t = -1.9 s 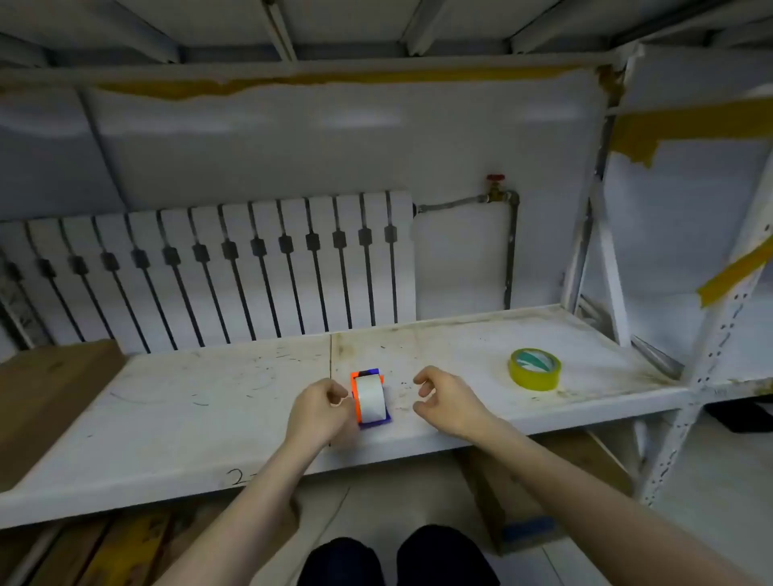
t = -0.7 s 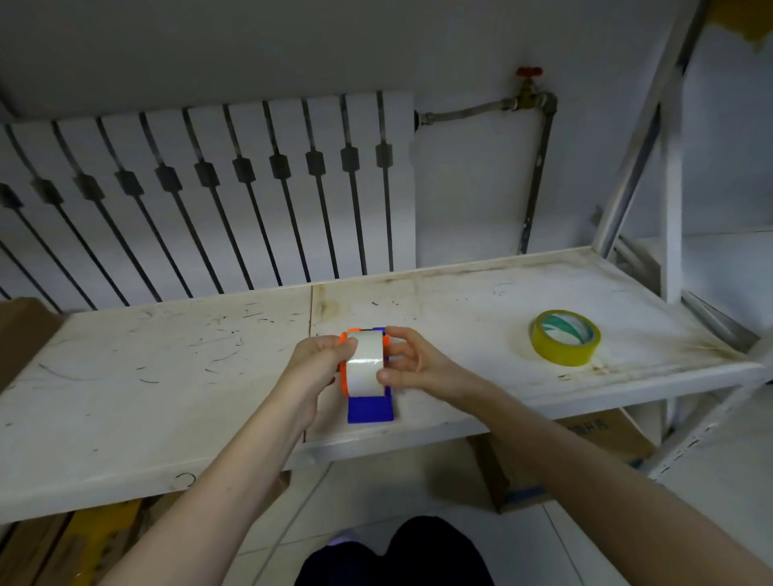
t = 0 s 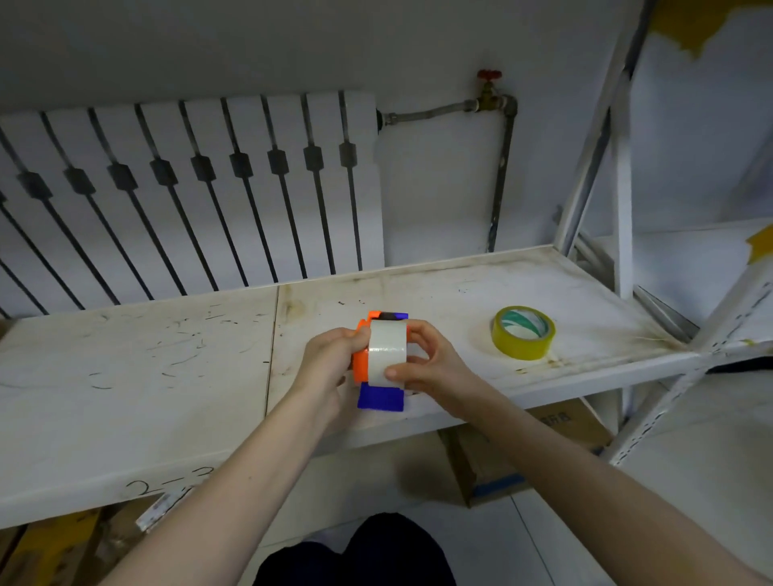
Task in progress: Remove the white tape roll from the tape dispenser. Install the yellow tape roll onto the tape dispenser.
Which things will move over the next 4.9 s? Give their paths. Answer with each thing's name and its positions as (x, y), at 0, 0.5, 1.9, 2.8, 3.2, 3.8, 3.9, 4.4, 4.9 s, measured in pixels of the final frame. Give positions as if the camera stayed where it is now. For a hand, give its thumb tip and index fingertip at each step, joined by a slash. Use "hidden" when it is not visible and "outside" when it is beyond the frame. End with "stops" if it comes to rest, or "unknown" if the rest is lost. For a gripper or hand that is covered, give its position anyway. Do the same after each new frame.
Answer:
orange and blue tape dispenser: (378, 362) (388, 360) (349, 324) (315, 362) (315, 379) (321, 389) stops
white tape roll: (388, 353) (397, 353) (422, 351) stops
yellow tape roll: (522, 332) (522, 332) (417, 311) (309, 361) (313, 375) (317, 392) (312, 393) stops
left hand: (367, 328)/(370, 336) (379, 328)/(377, 341) (336, 315)/(335, 316) (295, 327)/(316, 334) (315, 366)/(322, 358) (313, 393)/(323, 382) (307, 384)/(314, 383) (287, 413)/(307, 398) (288, 413)/(293, 407)
right hand: (380, 371)/(393, 326) (393, 369)/(408, 325) (401, 348)/(430, 278) (313, 411)/(320, 322) (311, 371)/(324, 321) (329, 383)/(321, 382) (335, 364)/(326, 352) (305, 408)/(316, 358) (300, 408)/(319, 357)

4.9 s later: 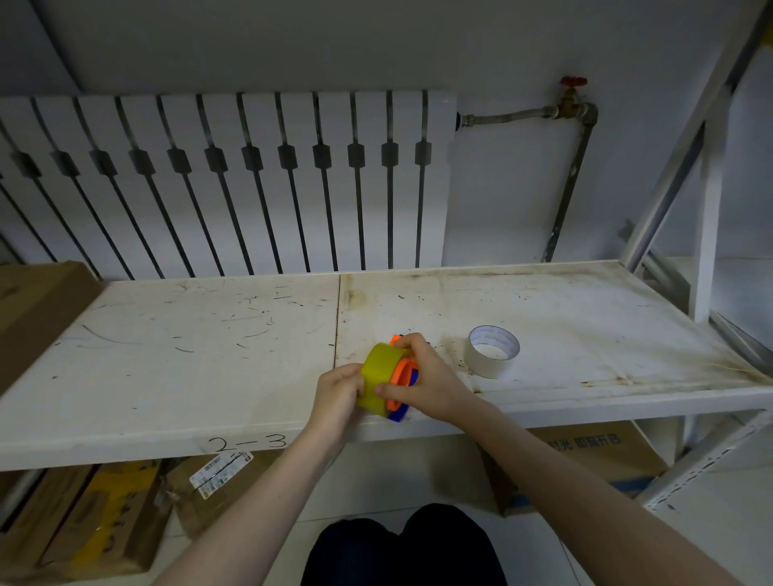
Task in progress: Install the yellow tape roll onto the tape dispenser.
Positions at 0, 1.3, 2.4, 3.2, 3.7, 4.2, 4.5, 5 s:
orange and blue tape dispenser: (396, 379) (386, 390) (388, 388) (380, 391) (387, 390) (387, 389) (391, 383) (394, 380)
yellow tape roll: (384, 378) (384, 390) (379, 388) (369, 385) (375, 388) (376, 385) (380, 383) (383, 380)
left hand: (363, 394)/(373, 388) (367, 383)/(375, 381) (370, 367)/(366, 373) (355, 380)/(355, 384) (354, 405)/(376, 392) (366, 371)/(363, 377) (367, 374)/(369, 377) (370, 380)/(373, 379)
right hand: (375, 391)/(393, 345) (378, 377)/(378, 353) (382, 390)/(391, 351) (362, 423)/(367, 352) (375, 376)/(382, 354) (379, 419)/(371, 355) (373, 402)/(388, 342) (377, 410)/(390, 343)

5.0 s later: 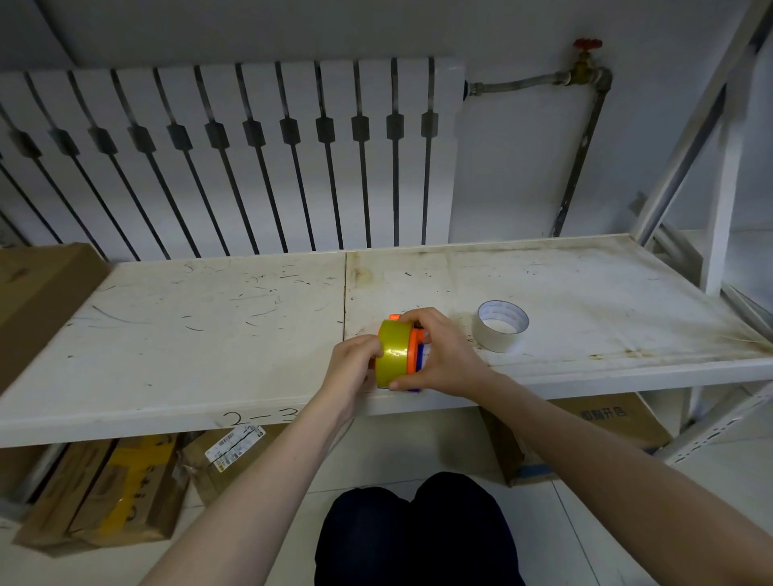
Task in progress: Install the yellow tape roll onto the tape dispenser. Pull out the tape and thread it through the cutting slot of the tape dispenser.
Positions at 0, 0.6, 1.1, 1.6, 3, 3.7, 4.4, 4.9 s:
orange and blue tape dispenser: (405, 354) (402, 357) (402, 357) (402, 357) (403, 357) (397, 346) (389, 348) (401, 345)
yellow tape roll: (394, 354) (391, 358) (391, 358) (392, 358) (397, 353) (403, 367) (392, 354) (402, 351)
left hand: (381, 354)/(384, 353) (377, 344)/(380, 350) (376, 356)/(380, 353) (377, 351)/(378, 352) (379, 377)/(391, 353) (389, 372)/(403, 361) (387, 336)/(387, 346) (412, 364)/(407, 323)
right hand: (388, 384)/(399, 318) (383, 378)/(401, 322) (387, 372)/(401, 319) (387, 372)/(401, 319) (396, 345)/(394, 312) (419, 340)/(418, 343) (419, 324)/(419, 339) (420, 325)/(430, 330)

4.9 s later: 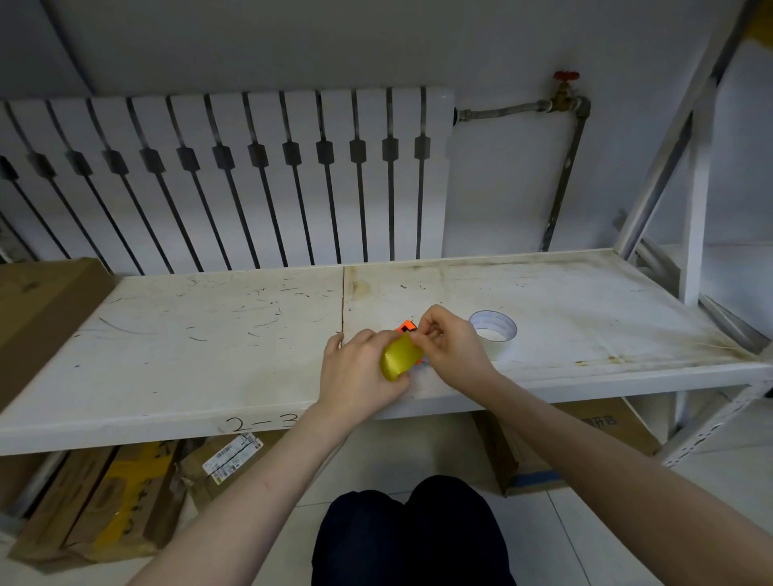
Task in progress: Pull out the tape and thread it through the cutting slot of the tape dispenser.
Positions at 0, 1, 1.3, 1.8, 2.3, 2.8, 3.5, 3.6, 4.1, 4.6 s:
orange and blue tape dispenser: (396, 350) (378, 357) (368, 354) (362, 364) (396, 371) (385, 370) (354, 365) (355, 366) (365, 360) (365, 360)
yellow tape roll: (397, 356) (379, 336) (376, 332) (367, 347) (381, 362) (374, 363) (333, 358) (335, 358) (326, 353) (325, 355)
left hand: (406, 368)/(401, 330) (398, 343)/(386, 318) (405, 340)/(387, 310) (384, 364)/(378, 325) (390, 365)/(378, 332) (393, 384)/(372, 339) (319, 368)/(331, 327) (320, 371)/(324, 313) (381, 358)/(389, 318) (379, 367)/(380, 357)
right hand: (414, 332)/(423, 336) (414, 305)/(421, 306) (428, 277)/(438, 281) (449, 286)/(456, 289) (411, 282)/(415, 287) (452, 251)/(456, 253) (452, 312)/(450, 315) (448, 311)/(452, 321) (425, 325)/(450, 318) (420, 344)/(439, 322)

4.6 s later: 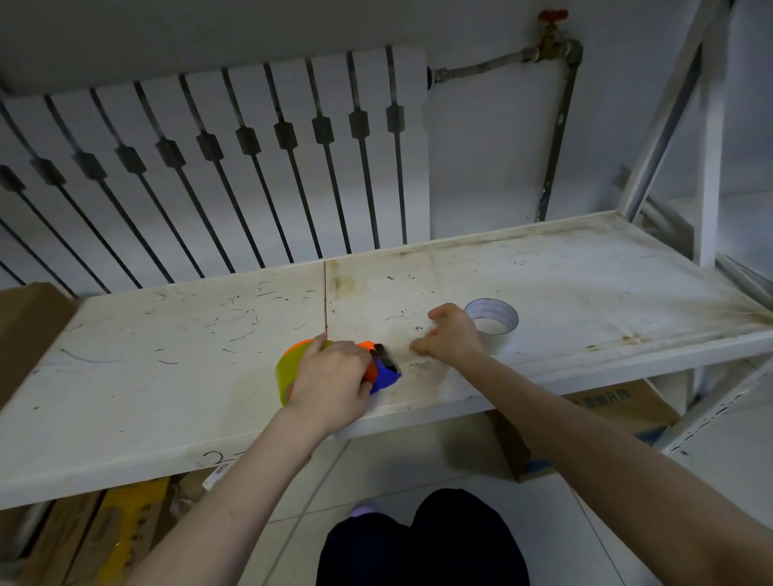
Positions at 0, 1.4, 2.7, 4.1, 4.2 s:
orange and blue tape dispenser: (350, 373) (348, 372) (370, 350) (384, 330) (387, 330)
left hand: (367, 380)/(368, 367) (360, 375)/(358, 318) (410, 348)/(385, 313) (417, 333)/(380, 307) (417, 335)/(381, 307)
right hand: (412, 345)/(431, 317) (419, 333)/(427, 305) (412, 307)/(438, 264) (388, 287)/(373, 231) (395, 286)/(384, 230)

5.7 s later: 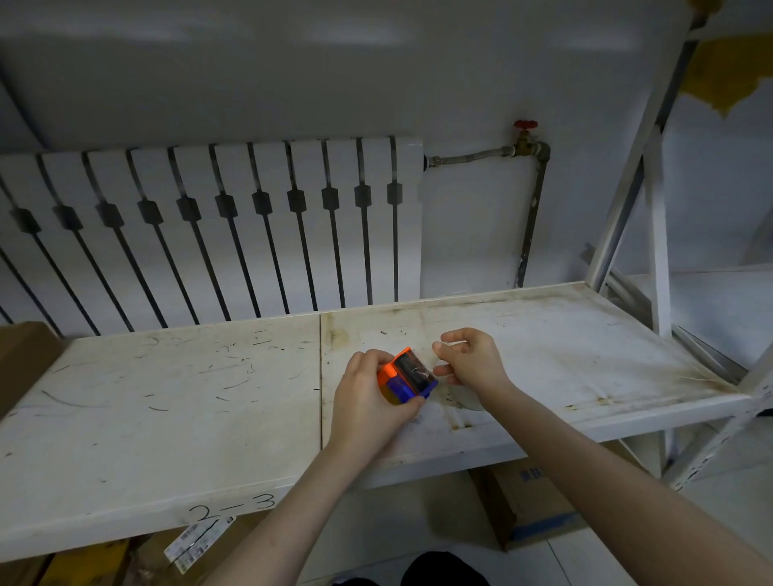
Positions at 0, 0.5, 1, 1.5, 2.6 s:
orange and blue tape dispenser: (403, 382) (398, 387) (383, 391) (375, 394) (421, 370)
yellow tape roll: hidden (383, 389) (368, 400) (359, 410) (421, 400)
left hand: (425, 396)/(397, 358) (417, 401)/(392, 361) (401, 398)/(375, 360) (389, 397)/(367, 360) (411, 333)/(387, 333)
right hand: (433, 342)/(440, 339) (421, 360)/(417, 368) (394, 366)/(393, 375) (390, 375)/(390, 381) (494, 371)/(496, 343)

